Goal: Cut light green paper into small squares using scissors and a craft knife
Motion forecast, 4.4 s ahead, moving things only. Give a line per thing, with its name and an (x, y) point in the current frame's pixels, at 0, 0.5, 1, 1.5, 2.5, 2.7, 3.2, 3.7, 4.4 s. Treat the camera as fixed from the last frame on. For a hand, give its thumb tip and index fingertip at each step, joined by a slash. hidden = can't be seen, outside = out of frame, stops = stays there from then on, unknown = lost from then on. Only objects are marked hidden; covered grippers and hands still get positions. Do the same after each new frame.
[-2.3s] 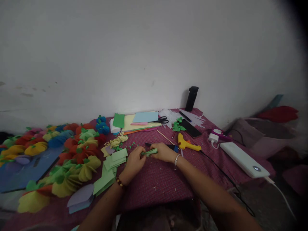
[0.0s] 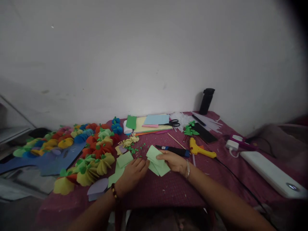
stack of light green paper squares: (158, 161) (151, 159) (157, 166) (157, 162) (159, 164) (160, 155) (160, 154) (161, 170) (163, 164)
light green paper piece: hidden hidden (118, 165) (118, 165) (118, 165) (121, 160) (125, 152) hidden hidden
left hand: (145, 169)/(150, 164) (141, 164)/(142, 153) (150, 171)/(151, 156) (133, 159)/(135, 155) (153, 168)/(157, 162) (137, 160)/(135, 153) (123, 153)/(127, 153) (150, 175)/(158, 167) (118, 178)/(122, 169)
right hand: (156, 158)/(153, 157) (157, 159)/(156, 159) (162, 167)/(156, 148) (161, 161)/(160, 163) (160, 162)/(159, 161) (161, 154)/(161, 154) (162, 154)/(159, 149) (160, 168)/(162, 167) (165, 162)/(165, 165)

